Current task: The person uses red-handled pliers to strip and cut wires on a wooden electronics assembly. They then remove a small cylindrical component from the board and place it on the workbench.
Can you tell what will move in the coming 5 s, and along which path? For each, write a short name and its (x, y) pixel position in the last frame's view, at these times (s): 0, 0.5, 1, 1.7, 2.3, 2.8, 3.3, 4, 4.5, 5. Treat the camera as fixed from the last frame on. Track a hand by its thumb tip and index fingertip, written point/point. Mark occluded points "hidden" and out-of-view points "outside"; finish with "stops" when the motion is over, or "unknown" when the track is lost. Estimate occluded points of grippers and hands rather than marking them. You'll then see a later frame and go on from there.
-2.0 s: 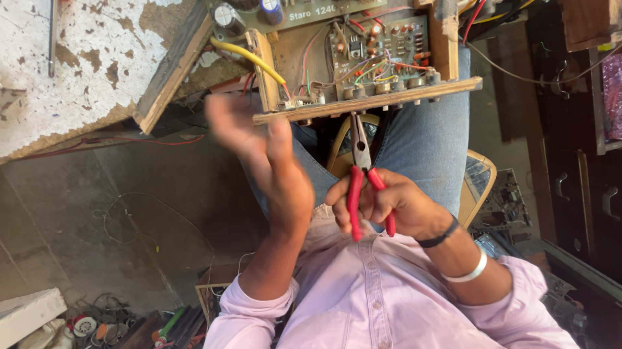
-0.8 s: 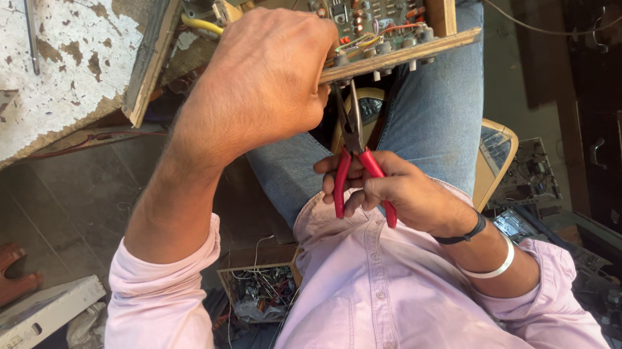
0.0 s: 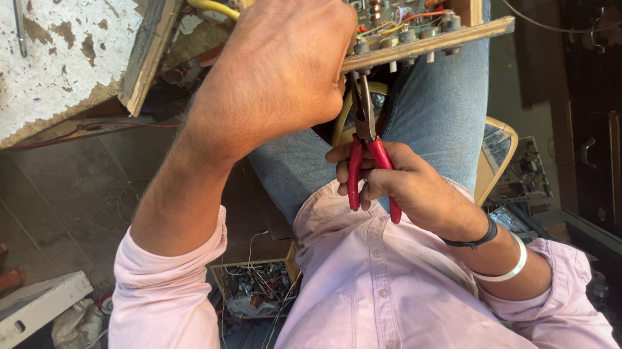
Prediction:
red-handled needle-nose pliers: (366, 139) (365, 137) (364, 138) (361, 141) (365, 138) (364, 138) (365, 138) (365, 138) (392, 159) (380, 129)
left hand: (326, 63)/(328, 47) (326, 63)/(332, 43) (329, 67)/(332, 44) (329, 62)/(337, 39) (329, 66)/(330, 49) (330, 68)/(330, 53) (330, 69)/(332, 50) (328, 67)/(334, 47) (334, 63)/(342, 40) (338, 64)/(345, 33)
right hand: (372, 188)/(331, 160) (375, 188)/(340, 165) (387, 198)/(349, 172) (371, 193)/(335, 172) (380, 191)/(344, 166) (380, 194)/(336, 165) (372, 192)/(346, 172) (385, 194)/(338, 172) (387, 163)/(375, 126) (380, 132)/(378, 69)

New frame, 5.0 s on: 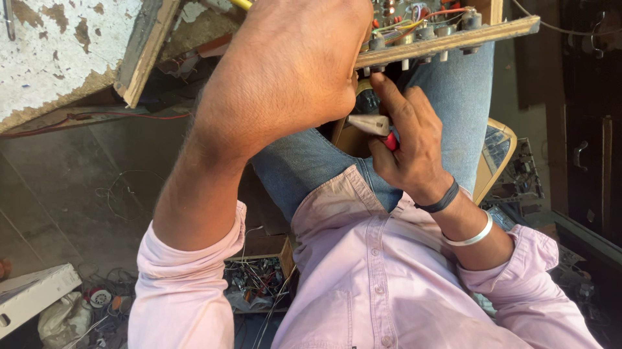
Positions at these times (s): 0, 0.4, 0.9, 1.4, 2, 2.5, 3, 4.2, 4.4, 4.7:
red-handled needle-nose pliers: (382, 129) (377, 131) (383, 131) (394, 125) (379, 129) (391, 129) (375, 137) (382, 143) (379, 142) (378, 140)
wooden electronics assembly with circuit boards: (382, 19) (381, 21) (378, 19) (379, 17) (376, 16) (372, 13) (372, 11) (374, 12) (374, 14) (373, 17)
left hand: (344, 63)/(353, 32) (347, 66)/(355, 31) (345, 64)/(344, 41) (341, 66)/(346, 37) (340, 70)/(338, 44) (338, 64)/(337, 42) (343, 67)/(335, 44) (353, 72)/(336, 52) (351, 70)/(337, 54) (351, 78)/(337, 57)
right hand: (381, 132)/(382, 69) (377, 140)/(380, 75) (381, 140)/(384, 75) (383, 150)/(377, 75) (382, 135)/(374, 70) (378, 169)/(369, 71) (364, 187)/(366, 78) (369, 173)/(360, 95) (380, 158)/(369, 84) (381, 150)/(372, 78)

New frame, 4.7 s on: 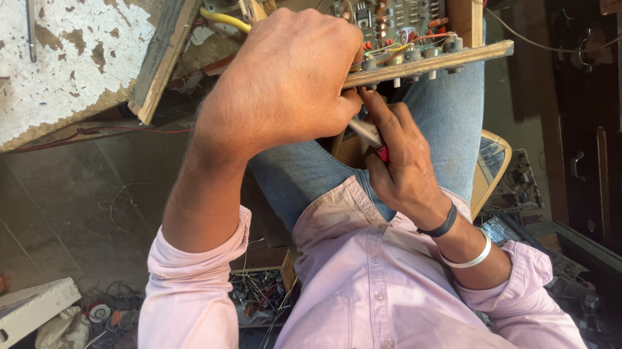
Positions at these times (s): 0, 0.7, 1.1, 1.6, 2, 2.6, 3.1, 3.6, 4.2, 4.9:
left hand: (350, 86)/(336, 67) (358, 88)/(332, 73) (361, 89)/(331, 74) (358, 88)/(326, 75) (356, 84)/(326, 72) (357, 82)/(328, 71) (355, 82)/(326, 74) (357, 82)/(326, 72) (356, 87)/(326, 75) (353, 87)/(323, 77)
right hand: (380, 155)/(370, 86) (364, 172)/(362, 99) (381, 153)/(374, 95) (363, 186)/(349, 109) (361, 159)/(354, 125) (361, 148)/(335, 146) (357, 149)/(337, 148) (381, 154)/(338, 173) (362, 153)/(334, 152) (366, 146)/(340, 159)

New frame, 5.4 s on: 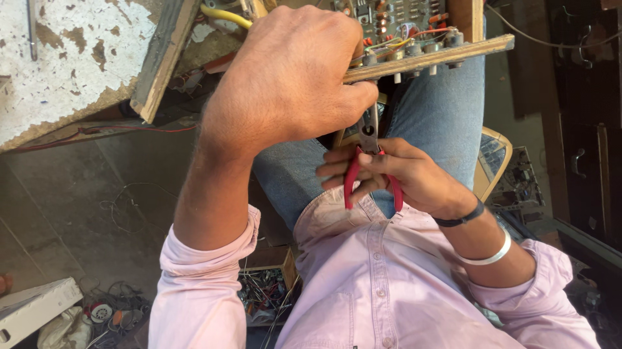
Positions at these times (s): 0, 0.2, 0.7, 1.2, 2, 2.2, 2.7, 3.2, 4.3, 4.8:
red-handled needle-nose pliers: (369, 146) (370, 143) (371, 143) (370, 147) (371, 141) (379, 143) (368, 141) (379, 146) (366, 141) (354, 221)
wooden electronics assembly with circuit boards: (369, 26) (367, 26) (367, 27) (367, 26) (369, 24) (368, 24) (363, 22) (363, 19) (359, 23) (356, 19)
left hand: (359, 79)/(331, 68) (356, 80)/(328, 69) (357, 79)/(329, 68) (356, 82)/(329, 71) (359, 80)/(330, 66) (360, 83)/(329, 67) (356, 83)/(327, 68) (357, 79)/(326, 63) (351, 80)/(322, 67) (347, 77)/(319, 63)
right hand: (366, 154)/(335, 152) (364, 149)/(337, 145) (365, 142)/(337, 151) (374, 138)/(344, 176) (364, 139)/(349, 162) (388, 134)/(377, 167) (356, 140)/(339, 158) (380, 139)/(360, 176) (363, 139)/(350, 168) (355, 254)/(340, 237)

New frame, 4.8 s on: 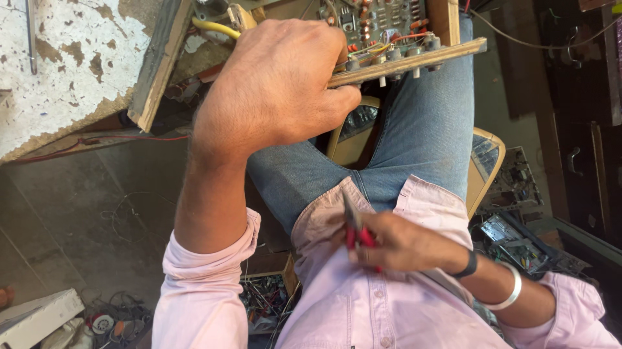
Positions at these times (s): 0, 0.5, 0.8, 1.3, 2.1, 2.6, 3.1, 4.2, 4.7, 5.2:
red-handled needle-nose pliers: (355, 226) (361, 168) (363, 150) (363, 147) (364, 145) (363, 148) (359, 147) (358, 147) (364, 147) (359, 145)
right hand: (356, 259)/(341, 241) (363, 205)/(346, 202) (369, 186)/(346, 195) (370, 182)/(349, 200) (373, 170)/(339, 160) (366, 184)/(335, 161) (364, 181)/(329, 169) (370, 168)/(333, 185) (388, 164)/(362, 196) (357, 181)/(331, 169)

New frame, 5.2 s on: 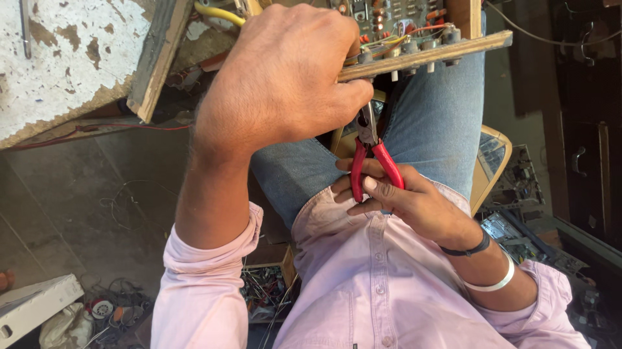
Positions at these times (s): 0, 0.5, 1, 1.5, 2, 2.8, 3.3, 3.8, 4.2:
red-handled needle-nose pliers: (368, 142) (368, 138) (368, 140) (364, 142) (365, 141) (411, 180) (520, 104) (521, 92) (528, 90)
wooden electronics assembly with circuit boards: (366, 24) (363, 22) (361, 21) (359, 21) (363, 19) (377, 10) (370, 30) (381, 28) (381, 22)
left hand: (359, 79)/(330, 64) (356, 76)/(327, 61) (353, 76)/(328, 61) (354, 78)/(325, 63) (355, 75)/(323, 64) (359, 118)/(349, 78) (361, 109)/(369, 103) (370, 113)/(374, 108) (371, 113)/(377, 109)
right hand: (366, 179)/(338, 166) (369, 175)/(337, 170) (373, 178)/(338, 177) (375, 205)/(350, 186) (392, 210)/(357, 190) (407, 220)/(394, 190) (441, 102)/(480, 96) (439, 87)/(469, 86) (439, 89)/(474, 80)

